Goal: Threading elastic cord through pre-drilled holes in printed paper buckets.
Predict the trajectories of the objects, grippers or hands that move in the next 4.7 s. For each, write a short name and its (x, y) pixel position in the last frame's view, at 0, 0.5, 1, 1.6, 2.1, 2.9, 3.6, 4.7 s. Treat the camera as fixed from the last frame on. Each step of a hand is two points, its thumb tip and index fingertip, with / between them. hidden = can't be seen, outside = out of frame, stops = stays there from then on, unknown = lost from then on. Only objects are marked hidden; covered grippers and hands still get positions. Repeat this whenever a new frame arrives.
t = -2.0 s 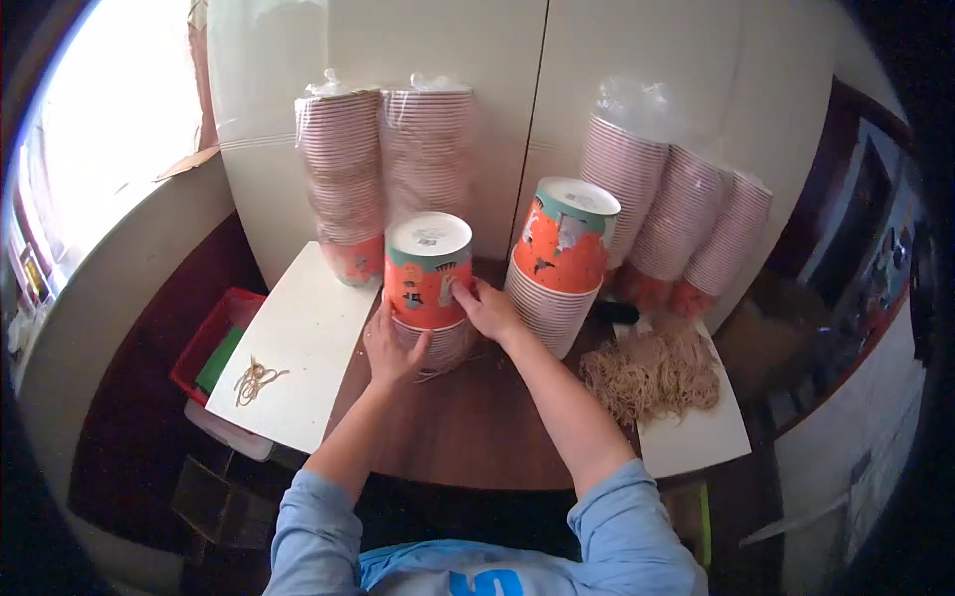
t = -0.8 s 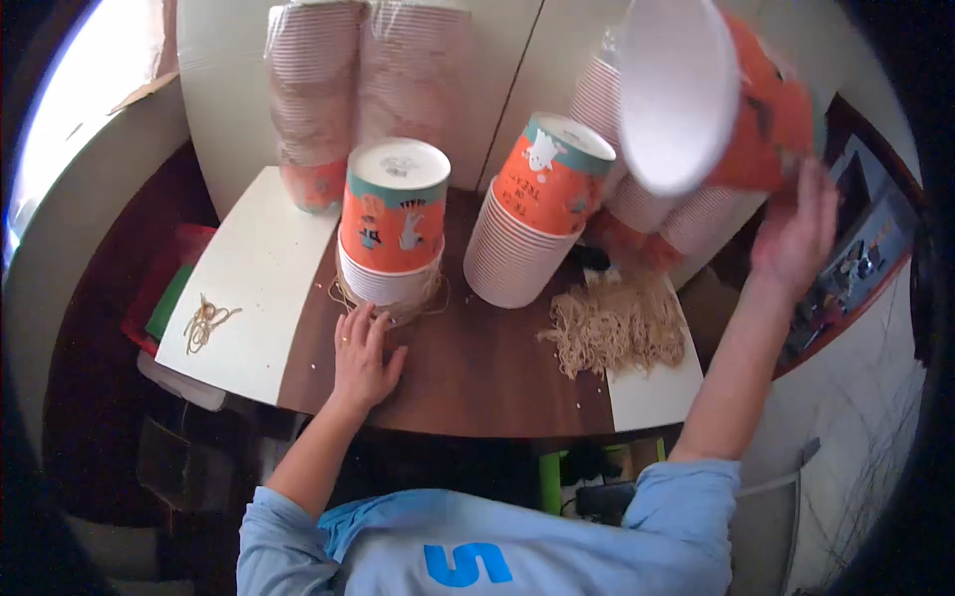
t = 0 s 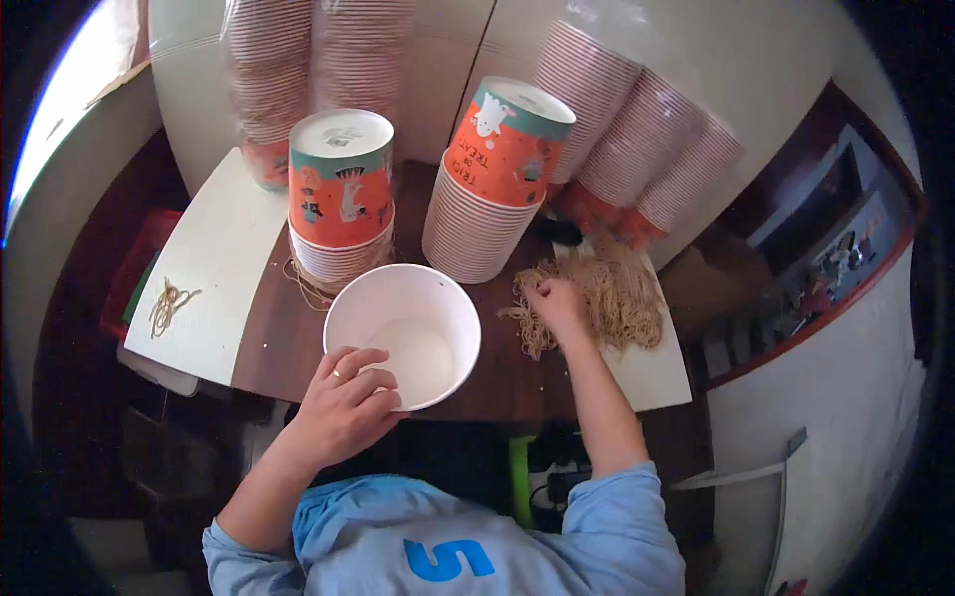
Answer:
orange printed paper bucket: (401, 337) (413, 342) (414, 340) (406, 339) (406, 339) (406, 339) (427, 351) (440, 346)
tan elastic cord: hidden hidden (676, 176) (550, 291) (384, 421) (411, 439) (524, 355) (483, 306)
left hand: (397, 412)/(395, 402) (406, 416)/(406, 389) (389, 410)/(390, 385) (329, 411)/(333, 403) (366, 417)/(387, 429) (392, 446)/(404, 436) (404, 295)/(418, 272) (361, 324)/(367, 315)
right hand: (527, 294)/(540, 296) (542, 267)/(545, 268) (751, 84)/(738, 87) (516, 317)/(521, 300) (398, 424)/(395, 412) (423, 445)/(425, 434) (522, 333)/(525, 328) (396, 319)/(395, 321)

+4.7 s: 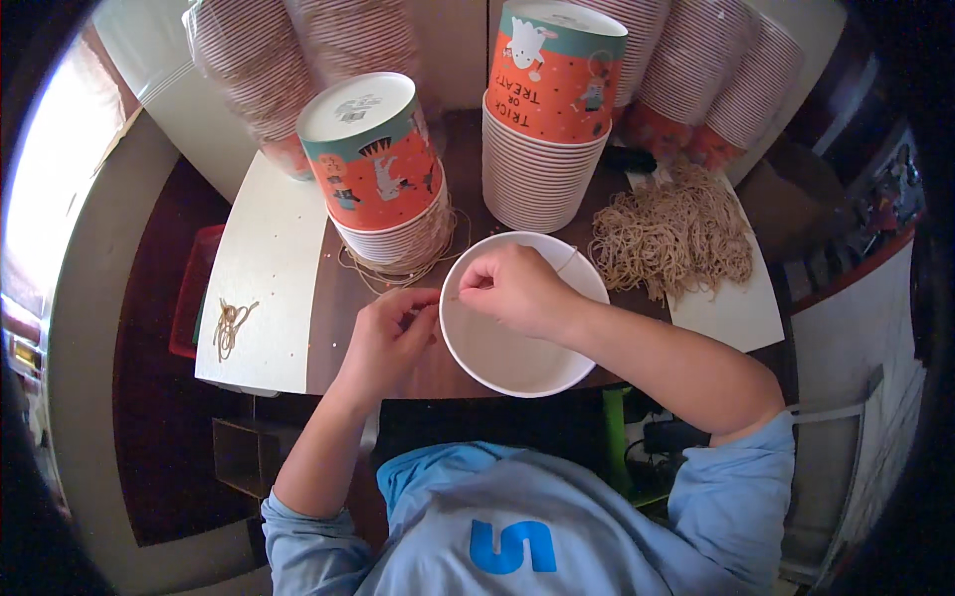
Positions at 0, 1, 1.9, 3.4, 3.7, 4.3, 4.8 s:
orange printed paper bucket: (522, 316) (523, 285) (520, 286) (457, 270) stops
tan elastic cord: (564, 265) (476, 291) (465, 360) (458, 354) stops
left hand: (430, 308)/(436, 295) (420, 325)/(429, 327) (461, 401)/(461, 400) (449, 363)/(454, 361) (450, 369)/(451, 366) (453, 378)/(443, 365) (440, 376)/(437, 368)
right hand: (468, 296)/(467, 296) (548, 257)/(544, 237) (474, 393)/(477, 386) (465, 361)/(456, 354) (471, 356)/(457, 354) (470, 353)/(458, 352) (474, 349)/(463, 347)

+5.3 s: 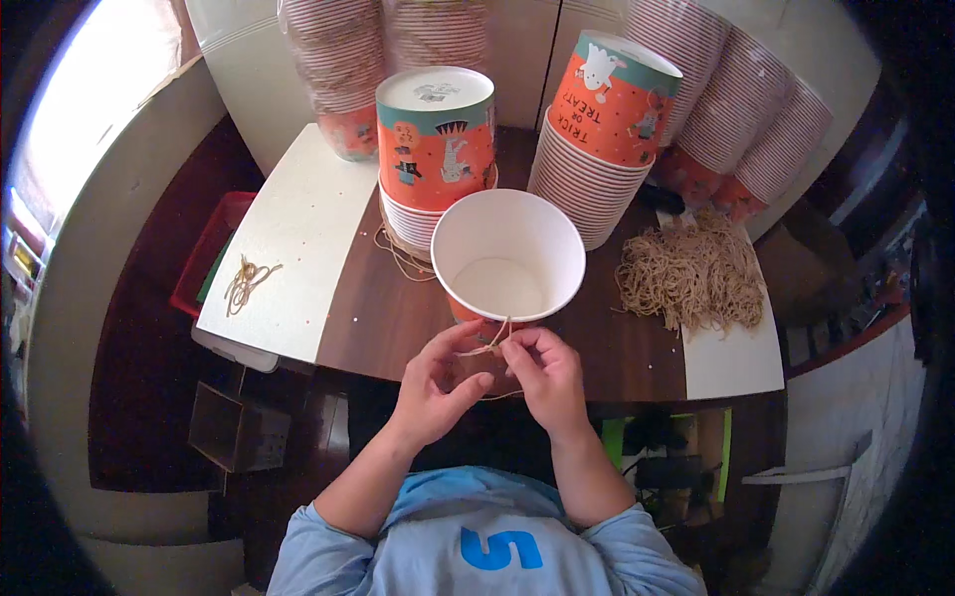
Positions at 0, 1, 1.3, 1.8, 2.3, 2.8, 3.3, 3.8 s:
left hand: (490, 362)/(483, 331) (470, 344)/(489, 346) (477, 350)/(494, 349) (487, 367)/(490, 352) (480, 362)/(483, 355) (481, 363)/(481, 362) (488, 366)/(483, 360) (490, 363)/(490, 351)
right hand: (506, 346)/(505, 344) (518, 348)/(522, 340) (504, 360)/(511, 349) (508, 364)/(513, 354) (505, 365)/(503, 356) (499, 361)/(498, 359) (511, 362)/(511, 353) (523, 352)/(525, 345)

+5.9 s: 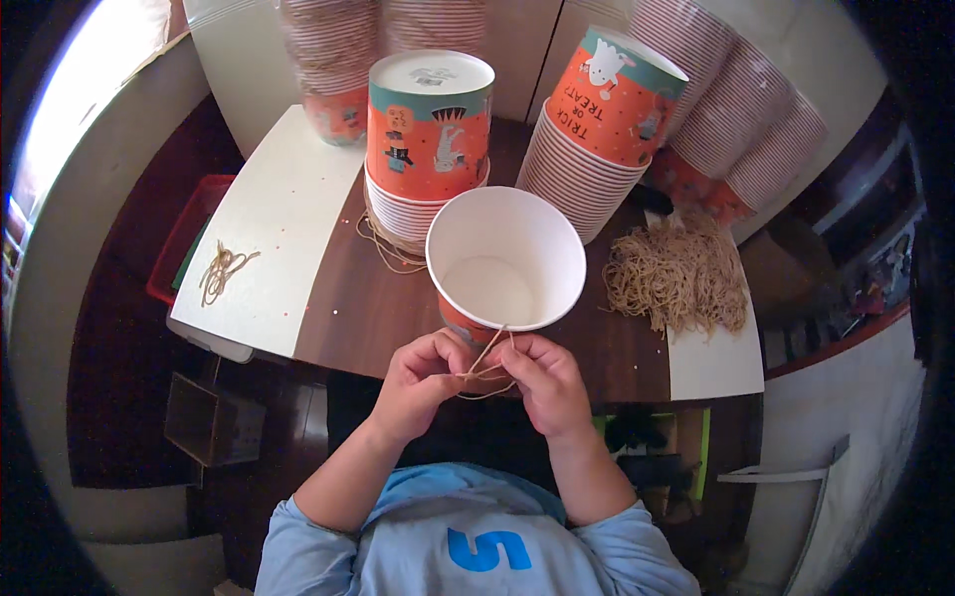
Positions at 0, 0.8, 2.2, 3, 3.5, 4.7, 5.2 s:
tan elastic cord: (480, 370) (485, 372) (512, 339) (506, 353) (538, 352) (509, 343) (496, 351)
left hand: (465, 383)/(458, 376) (463, 377)/(478, 375) (466, 352)/(475, 361) (506, 386)/(494, 346) (505, 340)/(492, 334) (495, 332)/(505, 330) (486, 349)/(495, 350)
right hand: (510, 349)/(492, 353) (521, 349)/(505, 355) (582, 352)/(571, 355) (503, 379)/(511, 369) (544, 373)/(522, 377) (514, 391)/(510, 389) (480, 418)/(482, 406)

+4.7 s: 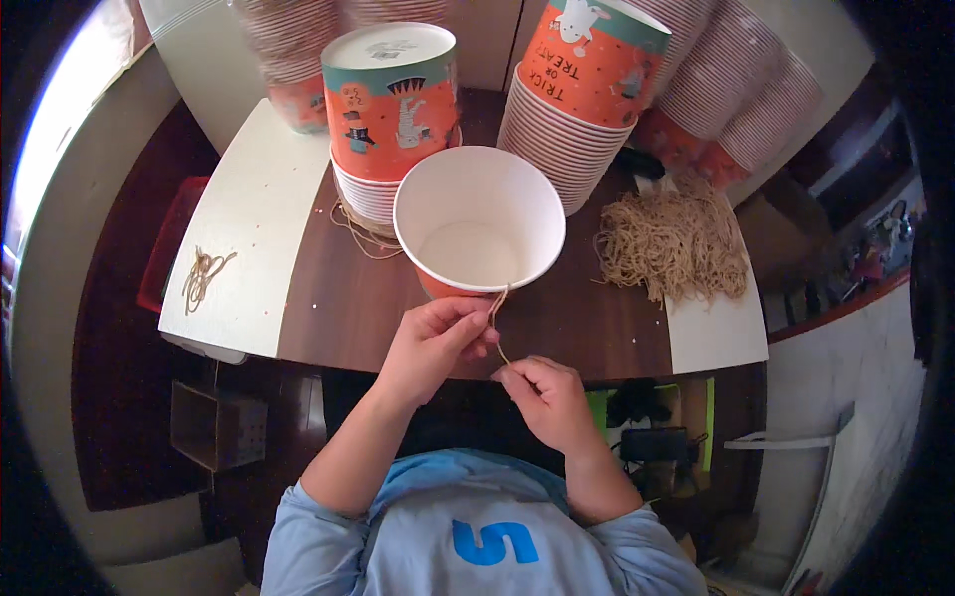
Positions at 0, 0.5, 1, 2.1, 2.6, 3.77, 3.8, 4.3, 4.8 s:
orange printed paper bucket: (479, 225) (494, 229) (498, 230) (498, 233) (500, 232) (497, 225) stops
tan elastic cord: (497, 325) (483, 335) (485, 327) (491, 337) (491, 335) (496, 303) (497, 302) (492, 308) (486, 316)
left hand: (481, 315)/(492, 312) (471, 334)/(481, 334) (470, 329)/(483, 330) (477, 333)/(476, 328) (476, 332)/(476, 328) (481, 329)/(485, 315) (481, 329)/(484, 315) (473, 323)/(475, 309) (470, 324)/(480, 314)
right hand: (506, 375)/(502, 373) (472, 406)/(474, 393) (492, 366)/(476, 329) (490, 382)/(509, 340) (510, 366)/(522, 360) (505, 327)/(498, 312) (504, 327)/(497, 312) (504, 336)/(487, 302) (497, 321)/(498, 307)

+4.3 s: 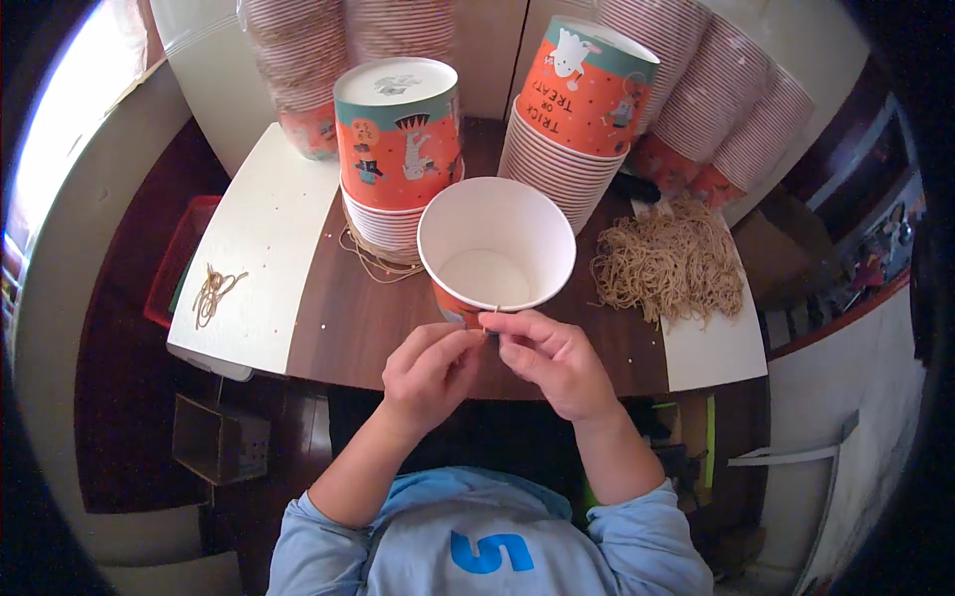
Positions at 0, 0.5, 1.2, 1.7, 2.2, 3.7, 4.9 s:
left hand: (472, 343)/(474, 330) (469, 345)/(479, 335) (461, 340)/(461, 329) (469, 346)/(467, 333) (463, 343)/(469, 339) (468, 343)/(476, 344) (478, 358)/(488, 345)
right hand: (501, 355)/(485, 324) (494, 341)/(495, 328) (488, 346)/(494, 335) (491, 343)/(494, 335) (492, 330)/(479, 334) (498, 338)/(499, 333) (507, 334)/(502, 332)

